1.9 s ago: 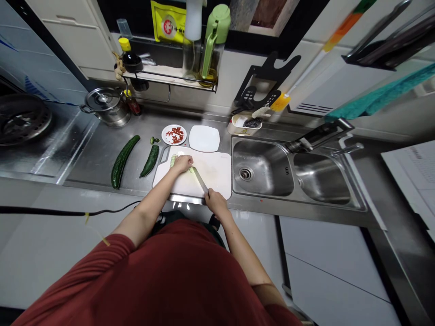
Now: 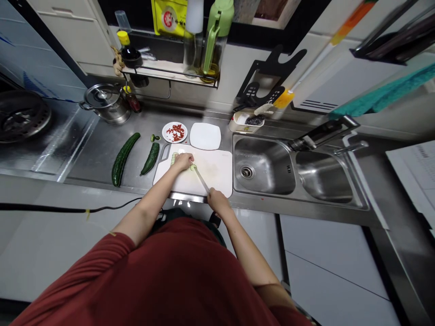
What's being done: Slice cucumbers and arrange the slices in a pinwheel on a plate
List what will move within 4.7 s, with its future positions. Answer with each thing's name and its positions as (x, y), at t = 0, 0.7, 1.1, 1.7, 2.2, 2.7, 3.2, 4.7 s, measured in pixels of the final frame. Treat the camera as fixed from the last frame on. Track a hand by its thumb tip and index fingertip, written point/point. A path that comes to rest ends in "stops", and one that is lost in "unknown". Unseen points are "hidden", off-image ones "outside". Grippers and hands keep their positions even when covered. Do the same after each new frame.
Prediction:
cleaver with black handle: (203, 181) (201, 179) (201, 179) (202, 181) (201, 179) (202, 181) (203, 183) (228, 168)
thin cucumber slice: (193, 168) (193, 167) (193, 167) (193, 167) (192, 167) (193, 167) (194, 167) (176, 150)
left hand: (191, 163)/(193, 161) (191, 163)/(193, 162) (191, 163)/(193, 162) (191, 163)/(193, 161) (191, 163)/(193, 161) (190, 162)/(193, 161) (193, 167)/(195, 166) (172, 147)/(177, 146)
right hand: (210, 194)/(210, 195) (209, 193)/(208, 193) (209, 193)/(208, 193) (211, 197)/(211, 198) (208, 192)/(208, 193) (209, 195)/(209, 195) (211, 197)/(211, 198) (228, 181)/(230, 183)

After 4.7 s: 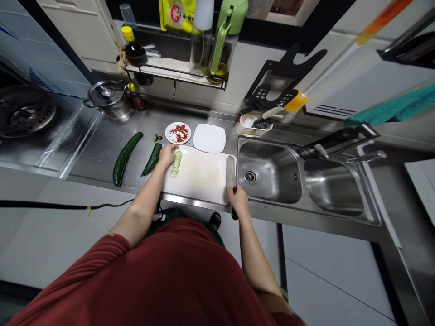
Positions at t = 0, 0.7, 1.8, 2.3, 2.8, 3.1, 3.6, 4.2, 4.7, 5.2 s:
white squarish plate: (209, 139) (209, 139) (209, 139) (209, 138) (208, 140) (202, 144) (201, 167) (201, 171) stops
left hand: (175, 149)/(179, 148) (195, 162)/(197, 160) (193, 149)/(191, 146) (195, 147)/(195, 148) unknown
right hand: (230, 187)/(232, 189) (228, 183)/(232, 181) (227, 158)/(232, 154) (220, 149)/(225, 150) (221, 150)/(223, 152) (216, 155)/(219, 156) (215, 180)/(218, 181) (213, 184)/(216, 185) stops

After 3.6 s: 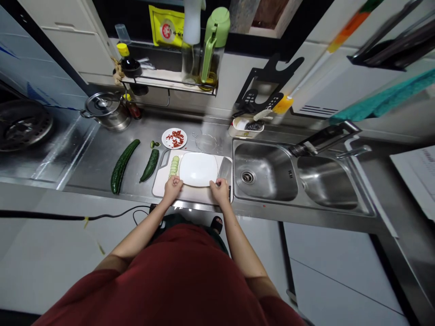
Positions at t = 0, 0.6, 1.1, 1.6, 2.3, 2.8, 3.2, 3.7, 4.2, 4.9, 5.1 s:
thin cucumber slice: (171, 178) (171, 178) (171, 178) (171, 178) (171, 178) (171, 178) (172, 179) (179, 179) (194, 181) (199, 172) (199, 172)
left hand: (182, 181)/(179, 181) (182, 186)/(180, 185) (182, 186)/(180, 185) (182, 185)/(180, 187) (170, 182)/(166, 179) (171, 180)/(167, 179) (170, 180)/(168, 179) (178, 178)/(177, 176) (195, 181)/(194, 177) (195, 167)/(197, 173) (199, 167)/(197, 168)
right hand: (212, 182)/(216, 183) (211, 186)/(213, 187) (211, 187)/(213, 188) (211, 186)/(214, 187) (213, 184)/(213, 184) (213, 184)/(212, 184) (215, 184)/(213, 184) (212, 181)/(211, 181) (198, 181)/(194, 180) (204, 171)/(201, 171) (204, 171)/(200, 171)

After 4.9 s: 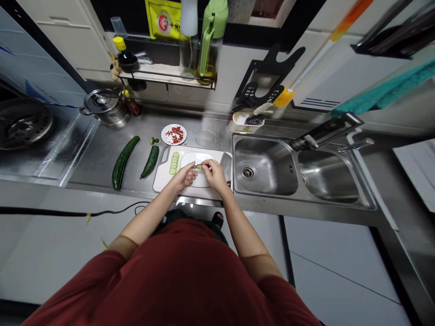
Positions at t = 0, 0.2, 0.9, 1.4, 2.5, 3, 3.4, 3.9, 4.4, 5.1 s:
thin cucumber slice: (198, 167) (199, 166) (198, 162) (197, 161) (197, 160) (198, 156) stops
left hand: (195, 162)/(197, 168) (199, 162)/(197, 163) (199, 162)/(196, 155) (200, 161)/(196, 153) (199, 164)/(198, 157) unknown

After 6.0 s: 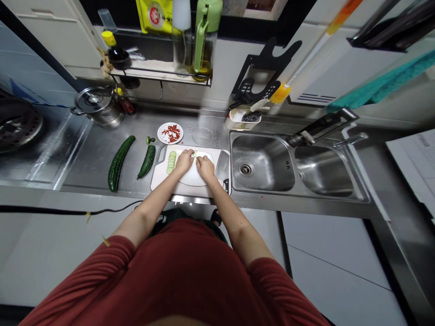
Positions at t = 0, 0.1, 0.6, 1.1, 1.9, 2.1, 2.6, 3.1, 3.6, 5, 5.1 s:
thin cucumber slice: (169, 170) (169, 170) (169, 170) (169, 170) (169, 170) (170, 171) (175, 169) (188, 168) stops
left hand: (192, 158)/(195, 153) (191, 159)/(194, 155) (182, 167)/(183, 163) (169, 173)/(167, 170) (170, 174)/(166, 172) (169, 174)/(166, 172) (174, 169)/(171, 168) (187, 166)/(185, 163) (187, 163)/(189, 167) (195, 171)/(191, 162) (195, 171)/(191, 163)
right hand: (198, 161)/(197, 160) (197, 161)/(197, 160) (198, 162)/(197, 160) (200, 167)/(199, 165) (202, 169)/(200, 167) (201, 169)/(199, 167) (201, 169)/(198, 167) (191, 165)/(189, 164) (194, 163)/(193, 165) (195, 169)/(195, 171) (195, 169)/(195, 171)

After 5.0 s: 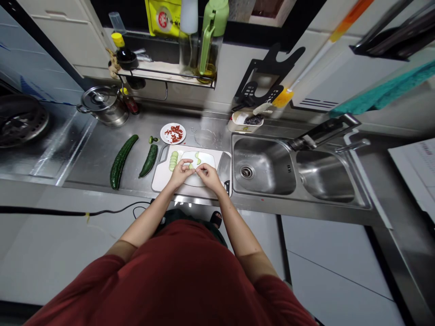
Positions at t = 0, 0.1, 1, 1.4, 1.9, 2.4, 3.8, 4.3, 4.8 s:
thin cucumber slice: (192, 167) (192, 167) (197, 160) stops
right hand: (197, 169)/(197, 171) (197, 169)/(197, 171) (202, 161)/(201, 161) (201, 157)/(201, 158) (201, 156)/(201, 156) (201, 157)/(201, 155) (204, 157)/(206, 156) (205, 157)/(206, 157) (201, 159)/(206, 156)

